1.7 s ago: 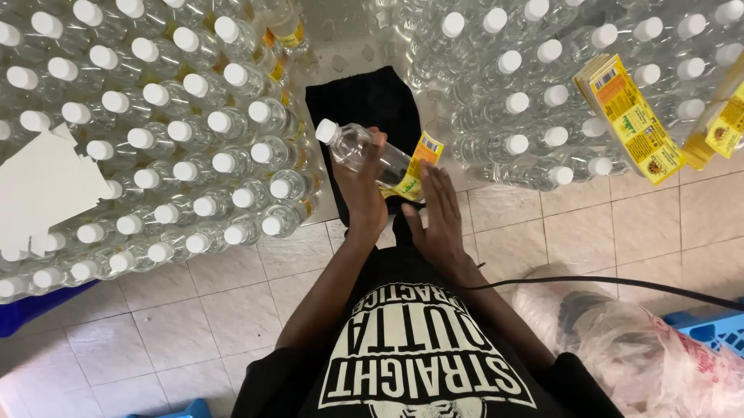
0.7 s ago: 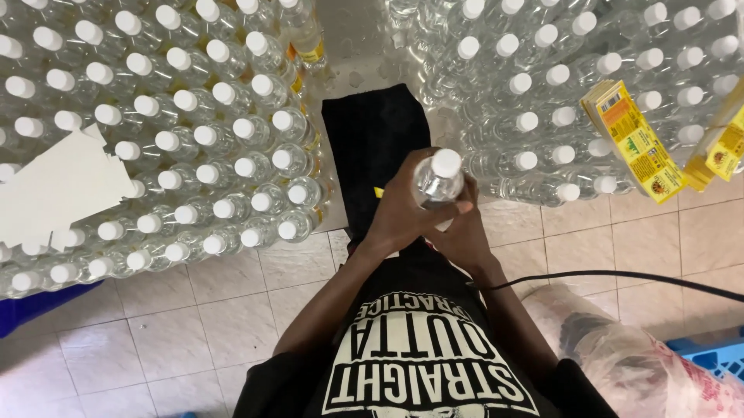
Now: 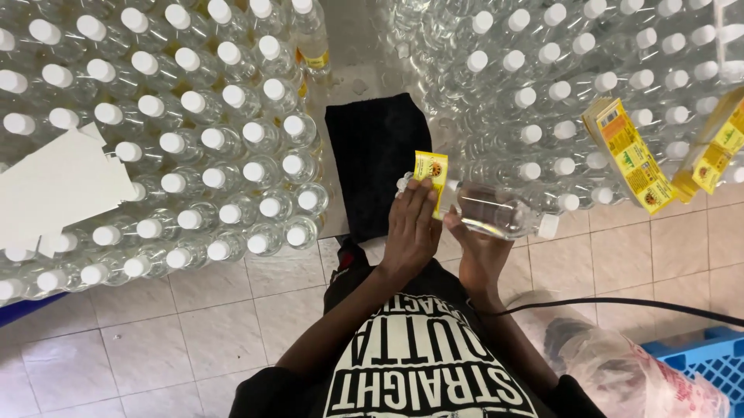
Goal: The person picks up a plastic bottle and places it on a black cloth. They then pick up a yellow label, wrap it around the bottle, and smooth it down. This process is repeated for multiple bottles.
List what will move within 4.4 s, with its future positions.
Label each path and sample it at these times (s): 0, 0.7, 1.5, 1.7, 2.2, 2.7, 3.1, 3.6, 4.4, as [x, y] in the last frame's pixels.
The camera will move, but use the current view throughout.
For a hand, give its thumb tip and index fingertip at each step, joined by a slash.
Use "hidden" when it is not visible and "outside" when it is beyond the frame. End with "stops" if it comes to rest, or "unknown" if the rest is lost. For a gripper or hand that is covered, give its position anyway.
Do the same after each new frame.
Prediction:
clear plastic bottle with white cap: [482, 209] [435, 225] [318, 67] stops
clear plastic bottle with white cap: hidden hidden hidden hidden [505, 184] [505, 184] [488, 193] [418, 200] [388, 179]
yellow label: [431, 180] [411, 216] [323, 93] stops
left hand: [438, 213]/[433, 190] [431, 227]/[416, 199] [399, 212]/[377, 178] [398, 214]/[378, 179] [394, 215]/[374, 180] [394, 218]/[373, 182] [382, 249]/[390, 233] [362, 311]/[371, 312] [366, 253]/[373, 245]
right hand: [441, 214]/[482, 190] [417, 244]/[423, 202] [319, 92]/[335, 49] [332, 91]/[344, 46] [451, 86]/[498, 42] [500, 188]/[551, 177] [474, 186]/[514, 181] [405, 184]/[432, 157] [374, 175]/[408, 144]

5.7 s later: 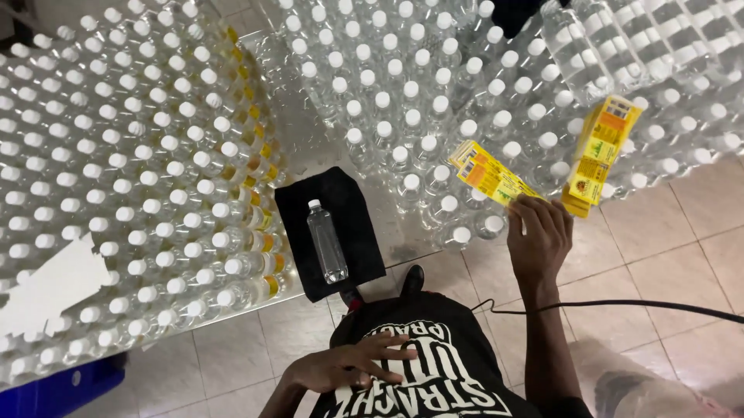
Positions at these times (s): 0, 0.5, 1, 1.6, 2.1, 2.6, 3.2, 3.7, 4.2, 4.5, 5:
yellow label: [502, 183] [417, 211] [339, 230] [353, 248] [315, 228] [337, 230] [333, 253] [282, 276] [261, 282] [261, 254] [315, 242]
white backing paper strip: hidden hidden hidden hidden hidden hidden hidden hidden [245, 273] [142, 258] [67, 282]
left hand: [371, 378]/[403, 379] [361, 283]/[367, 260] [320, 225]/[321, 214] [337, 239]/[336, 229] [273, 216]/[254, 204] [305, 236]/[267, 214] [314, 250]/[329, 227] [274, 270]/[283, 248] [214, 268]/[233, 248] [67, 275]/[77, 255] outside
right hand: [513, 204]/[511, 206] [437, 229]/[444, 219] [345, 248]/[352, 226] [349, 239]/[349, 229] [368, 256]/[362, 241] [359, 217]/[358, 213] [328, 258]/[320, 249] [275, 277]/[274, 267] [269, 275]/[272, 266] [304, 260]/[308, 249] [337, 254]/[338, 245]

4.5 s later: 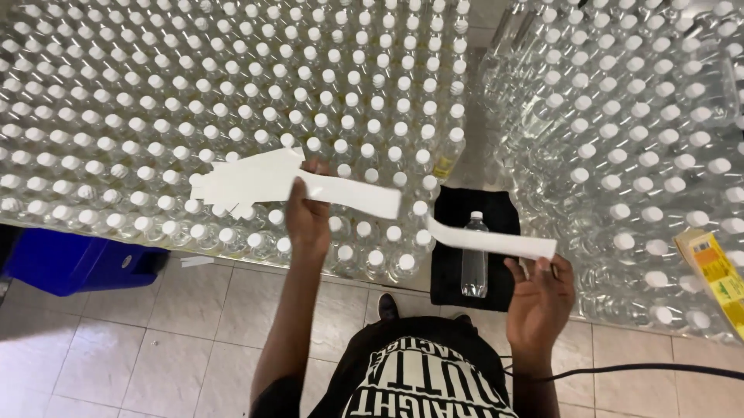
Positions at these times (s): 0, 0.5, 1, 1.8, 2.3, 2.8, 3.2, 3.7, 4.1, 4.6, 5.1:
clear plastic bottle with white cap: [474, 257] [474, 257] [474, 257] [474, 257] [474, 257] [474, 257] [474, 257] [474, 257] [489, 248] [524, 242] [556, 242]
yellow label: [488, 242] [531, 254] [491, 272] [488, 274] [479, 274] [477, 275] [477, 275] [476, 275] [490, 273] [561, 261] [586, 284]
white backing paper strip: [348, 193] [245, 180] [272, 180] hidden hidden hidden hidden hidden hidden hidden hidden
left hand: [299, 177]/[307, 165] [184, 168]/[166, 164] [472, 259]/[472, 254] [481, 262]/[469, 267] [468, 268]/[458, 270] [466, 271]/[456, 272] [467, 270]/[456, 273] [468, 270]/[457, 272] [479, 274]/[468, 272] [539, 220]/[505, 201] [611, 250]/[568, 215]
right hand: [541, 266]/[550, 258] [558, 275]/[559, 267] [540, 305]/[529, 307] [502, 274]/[500, 276] [495, 272]/[493, 276] [493, 272]/[492, 275] [493, 272]/[492, 275] [489, 270]/[491, 273] [504, 270]/[509, 270] [554, 275]/[590, 245] [572, 284]/[599, 235]

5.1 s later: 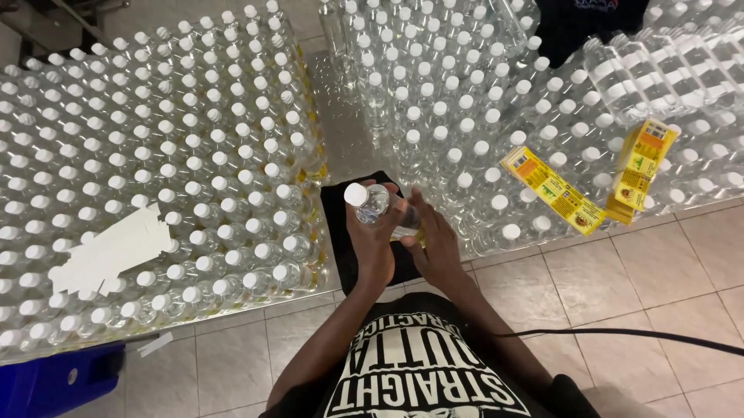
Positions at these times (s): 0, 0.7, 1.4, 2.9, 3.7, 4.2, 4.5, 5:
clear plastic bottle with white cap: [381, 209] [410, 217] [435, 243] [312, 182] stops
clear plastic bottle with white cap: hidden hidden hidden hidden [415, 158] [415, 158] [413, 156] [379, 199]
yellow label: [412, 237] [359, 240] [404, 236] hidden hidden hidden hidden hidden
black cloth: [366, 232] [366, 232] [366, 232] [384, 235] [384, 232] stops
left hand: [408, 201]/[375, 182] [438, 236]/[406, 187] [407, 234]/[403, 212] [382, 224]/[360, 207] [385, 237]/[362, 217] [426, 193]/[403, 165] [424, 165]/[400, 144] [379, 198]/[364, 188]
right hand: [400, 242]/[416, 189] [399, 240]/[416, 213] [408, 252]/[439, 219] [311, 193]/[322, 161] [392, 214]/[395, 198] [497, 254]/[495, 244] [536, 247]/[530, 240] [556, 217]/[555, 208]

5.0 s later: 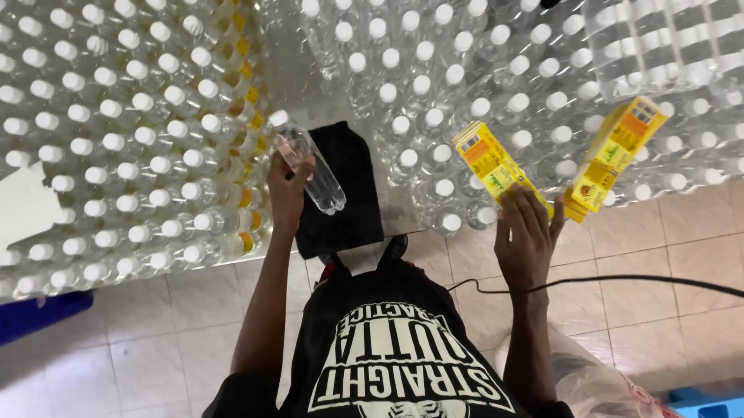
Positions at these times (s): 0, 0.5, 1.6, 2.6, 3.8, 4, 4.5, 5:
clear plastic bottle with white cap: [309, 165] [331, 203] stops
yellow label: [502, 174] [505, 172] [341, 201] [363, 188] [330, 213] [315, 224] [295, 190] [300, 200]
white backing paper strip: hidden hidden hidden hidden hidden hidden [130, 212] outside
left hand: [311, 162]/[296, 147] [339, 189]/[316, 183] [302, 182]/[302, 165] [326, 188]/[328, 180] [331, 232]/[325, 194] [286, 215]/[310, 204] [50, 223]/[66, 202] outside
right hand: [502, 206]/[502, 196] [514, 203]/[512, 202] [365, 209]/[368, 200] [380, 177]/[382, 181] [326, 214]/[328, 207] [306, 225]/[306, 214] [340, 193]/[339, 184] [310, 208]/[322, 197]

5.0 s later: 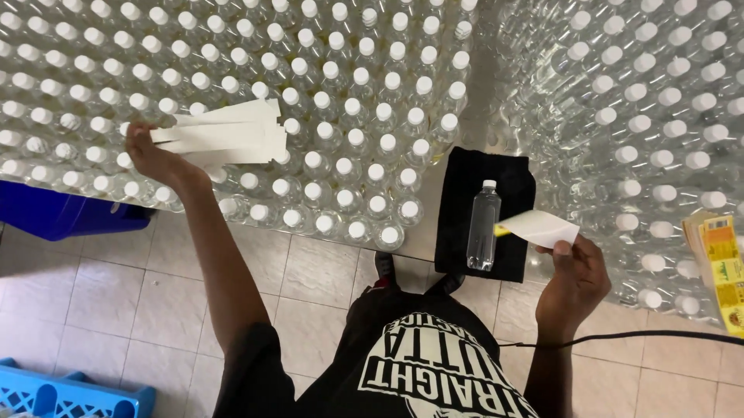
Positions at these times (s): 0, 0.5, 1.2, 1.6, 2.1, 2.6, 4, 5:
clear plastic bottle with white cap: [484, 226] [484, 226] [484, 226] [484, 226] [484, 226] [484, 226] [549, 220] [635, 266]
yellow label: [537, 228] [489, 233] [496, 246] [488, 249] [486, 247] [485, 248] [586, 255] [588, 256]
white backing paper strip: [209, 137] [238, 141] hidden hidden hidden hidden hidden hidden
left hand: [147, 135]/[154, 136] [461, 229]/[479, 219] [484, 248]/[473, 245] [479, 245]/[467, 246] [476, 245]/[465, 243] [476, 245]/[465, 245] [590, 220]/[561, 198] [621, 298]/[611, 224]
right hand: [562, 241]/[564, 233] [521, 276]/[510, 273] [524, 250]/[512, 251] [504, 249]/[503, 250] [503, 248]/[502, 249] [501, 249]/[501, 249] [560, 269]/[596, 238] [585, 264]/[635, 248]

